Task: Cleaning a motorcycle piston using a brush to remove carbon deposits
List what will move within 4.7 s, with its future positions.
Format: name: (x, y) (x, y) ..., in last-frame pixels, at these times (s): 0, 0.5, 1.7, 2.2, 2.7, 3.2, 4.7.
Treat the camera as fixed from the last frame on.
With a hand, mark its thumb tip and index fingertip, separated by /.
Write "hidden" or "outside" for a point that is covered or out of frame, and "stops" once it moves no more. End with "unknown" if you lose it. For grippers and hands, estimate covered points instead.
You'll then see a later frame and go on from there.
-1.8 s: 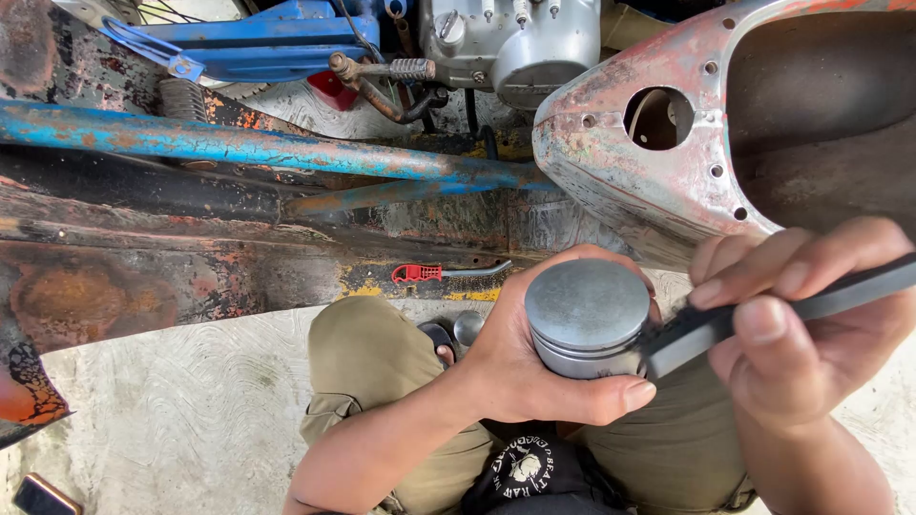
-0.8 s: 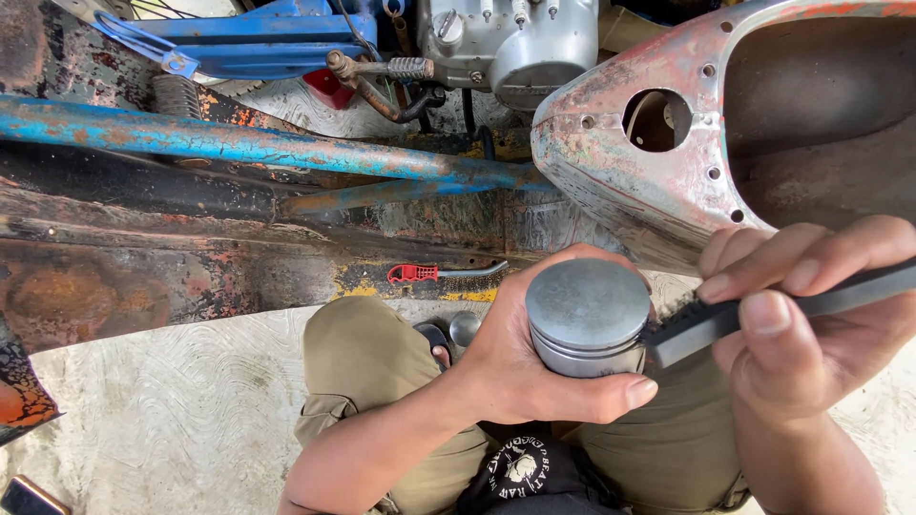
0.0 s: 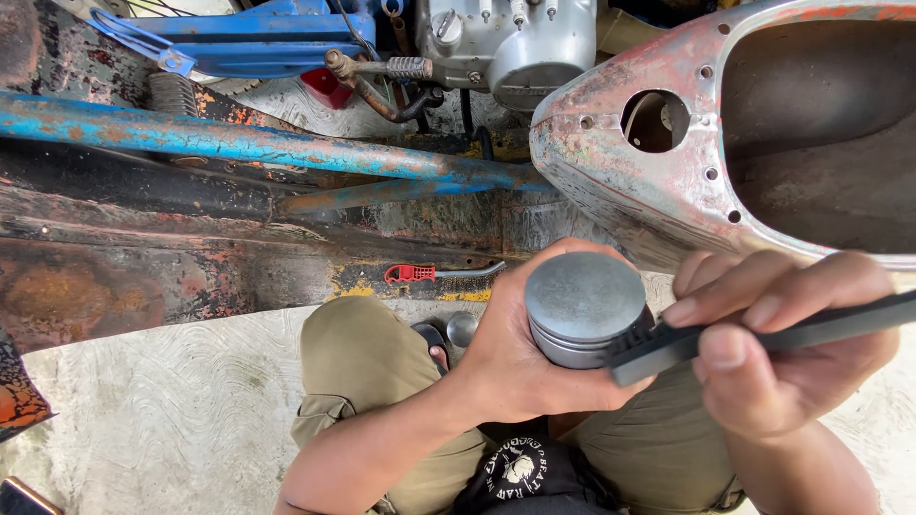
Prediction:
silver metal piston: (585, 308) (583, 308) (595, 341) (595, 341) (597, 343) (591, 335) (577, 315)
black-handled brush: (766, 333) (764, 324) (753, 276) (742, 273) (756, 263) (791, 261) (779, 282)
left hand: (644, 370)/(627, 275) (638, 370)/(622, 271) (648, 424)/(649, 309) (649, 413)/(646, 302) (649, 415)/(647, 310) (648, 409)/(641, 310) (640, 375)/(620, 284)
right hand: (724, 327)/(769, 315) (737, 318)/(778, 301) (734, 330)/(726, 289) (728, 321)/(721, 288) (738, 304)/(734, 271) (752, 300)/(759, 261) (754, 292)/(788, 264)

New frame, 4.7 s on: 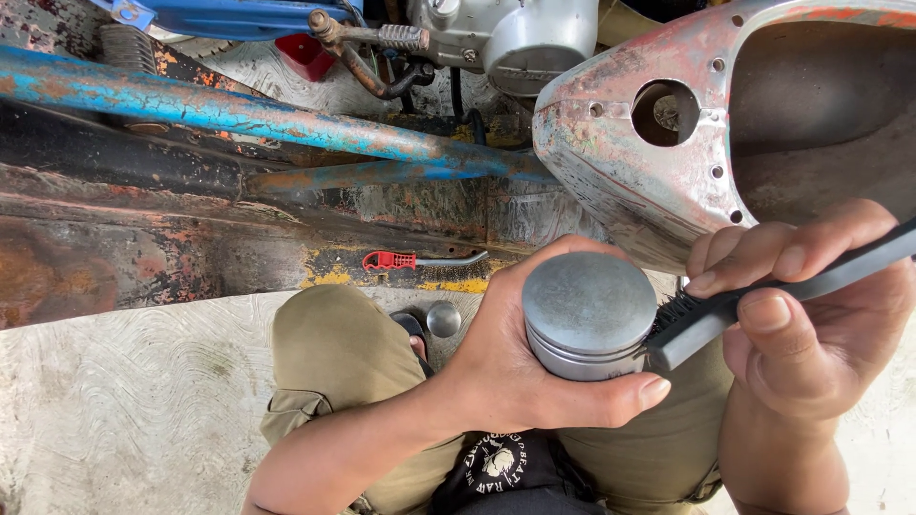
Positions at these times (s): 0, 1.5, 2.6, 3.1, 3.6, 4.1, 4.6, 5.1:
silver metal piston: (588, 315) (579, 274) (604, 323) (602, 313) (591, 298) (597, 289) stops
black-handled brush: (790, 286) (745, 324) (811, 268) (815, 285) (802, 306) (787, 328) (818, 289) (795, 315)
left hand: (657, 381)/(633, 283) (629, 334)/(562, 217) (667, 429)/(646, 294) (667, 416)/(637, 267) (661, 408)/(606, 246) (668, 398)/(598, 231) (665, 406)/(602, 239) (662, 395)/(597, 236)
right hand: (765, 296)/(798, 268) (712, 312)/(775, 312) (798, 280)/(809, 245) (806, 292)/(833, 260) (781, 302)/(833, 284) (778, 335)/(826, 318) (815, 282)/(851, 269) (778, 311)/(829, 301)

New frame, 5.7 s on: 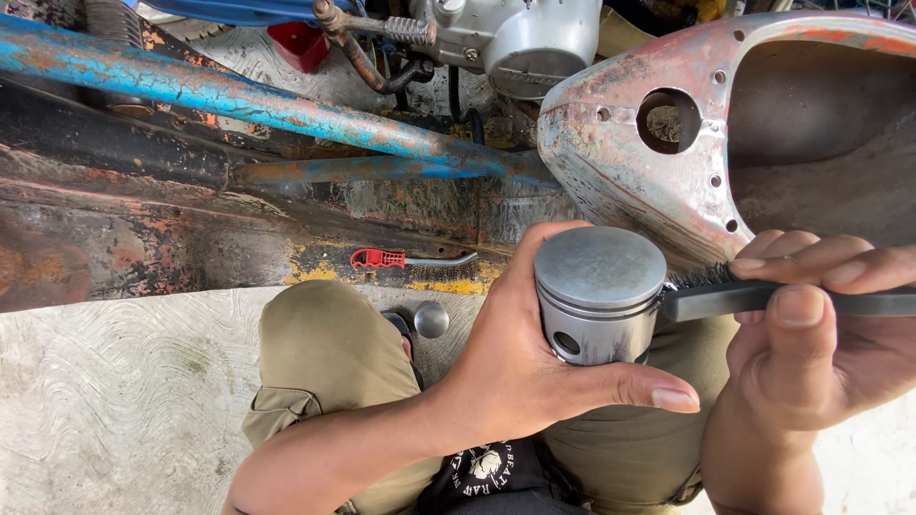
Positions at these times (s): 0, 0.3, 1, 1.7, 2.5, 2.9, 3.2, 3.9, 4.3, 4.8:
black-handled brush: (807, 299) (800, 303) (811, 304) (807, 302) (784, 323) (816, 300) (802, 312) (807, 304) (812, 301) (799, 313)
right hand: (804, 287)/(838, 283) (788, 289)/(830, 283) (811, 292)/(844, 284) (797, 288)/(836, 282) (764, 317)/(807, 301) (811, 286)/(844, 276) (785, 300)/(828, 290) (791, 290)/(835, 281) (804, 284)/(840, 277) (787, 305)/(822, 292)

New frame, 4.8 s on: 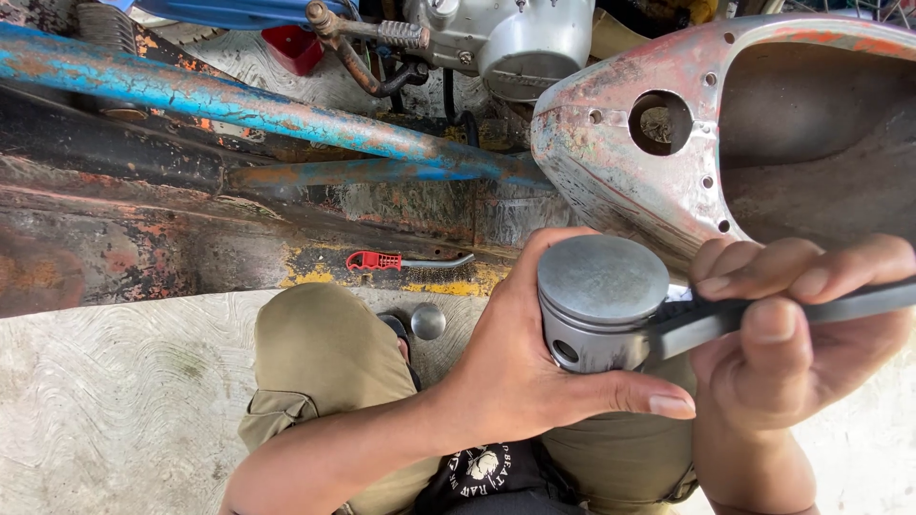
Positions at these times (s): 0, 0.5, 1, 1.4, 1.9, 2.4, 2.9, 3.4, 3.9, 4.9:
silver metal piston: (601, 302) (601, 307) (594, 311) (596, 310) (588, 314) (594, 317) (603, 321) (600, 306) (601, 313) (600, 338)
black-handled brush: (789, 312) (797, 316) (788, 329) (809, 309) (779, 330) (785, 334) (779, 354) (742, 392) (764, 381) (800, 285)
left hand: (672, 405)/(609, 246) (664, 411)/(631, 265) (658, 396)/(635, 269) (664, 398)/(637, 281) (652, 402)/(631, 274) (657, 401)/(624, 268) (649, 401)/(615, 249) (635, 373)/(606, 244) (629, 384)/(608, 250) (653, 406)/(633, 277)
right hand: (776, 305)/(811, 291) (800, 333)/(831, 310) (782, 339)/(818, 325) (814, 322)/(837, 315) (769, 348)/(800, 332) (779, 342)/(808, 326) (763, 365)/(800, 341) (693, 405)/(737, 381) (737, 409)/(781, 371) (779, 301)/(790, 279)

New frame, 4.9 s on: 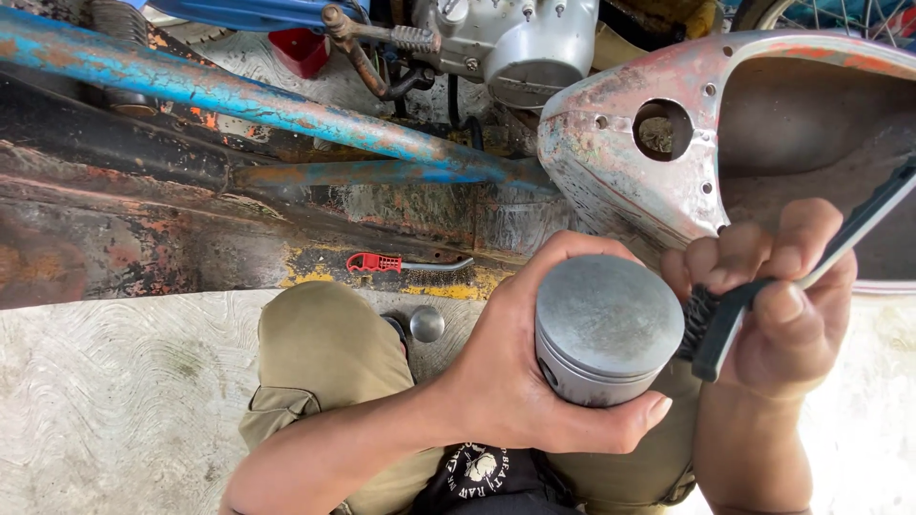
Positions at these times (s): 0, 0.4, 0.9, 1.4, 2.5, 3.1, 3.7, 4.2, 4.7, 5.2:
silver metal piston: (605, 328) (603, 315) (601, 308) (596, 304) (587, 295) (583, 294) (580, 284) stops
black-handled brush: (794, 282) (780, 330) (784, 331) (834, 246) (754, 339) (778, 309) (739, 340) (755, 325) (762, 327) (772, 322)
left hand: (656, 393)/(637, 270) (641, 387)/(621, 252) (639, 376)/(618, 247) (627, 367)/(622, 250) (626, 361)/(607, 260) (643, 340)/(600, 261) (636, 339)/(585, 241) (637, 338)/(578, 240) (629, 336)/(581, 243) (632, 331)/(585, 245)
right hand: (774, 297)/(784, 276) (759, 352)/(780, 318) (754, 341)/(795, 312) (841, 235)/(847, 230) (712, 345)/(749, 326) (763, 305)/(793, 291) (709, 336)/(749, 324) (732, 322)/(764, 307) (745, 318)/(779, 312) (759, 313)/(790, 306)

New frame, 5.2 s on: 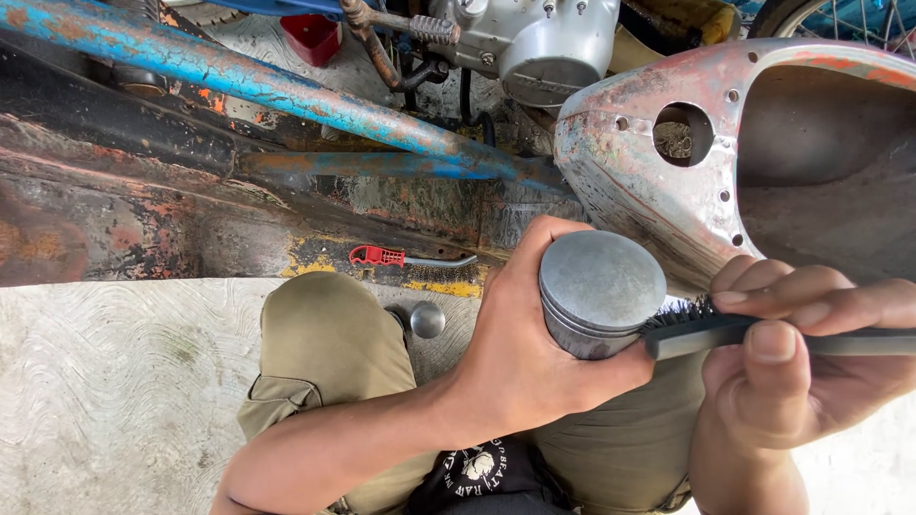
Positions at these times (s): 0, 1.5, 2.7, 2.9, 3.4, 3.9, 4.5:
black-handled brush: (792, 339) (797, 347) (798, 348) (756, 364) (784, 356) (801, 349) (765, 354)
left hand: (648, 341)/(603, 251) (650, 347)/(604, 255) (649, 348)/(609, 261) (652, 350)/(602, 254) (654, 351)/(607, 256) (654, 350)/(611, 258) (628, 359)/(601, 249)
right hand: (779, 329)/(809, 323) (781, 336)/(813, 333) (781, 329)/(808, 336) (718, 345)/(767, 345) (771, 341)/(809, 338) (786, 331)/(811, 335) (736, 345)/(763, 334)

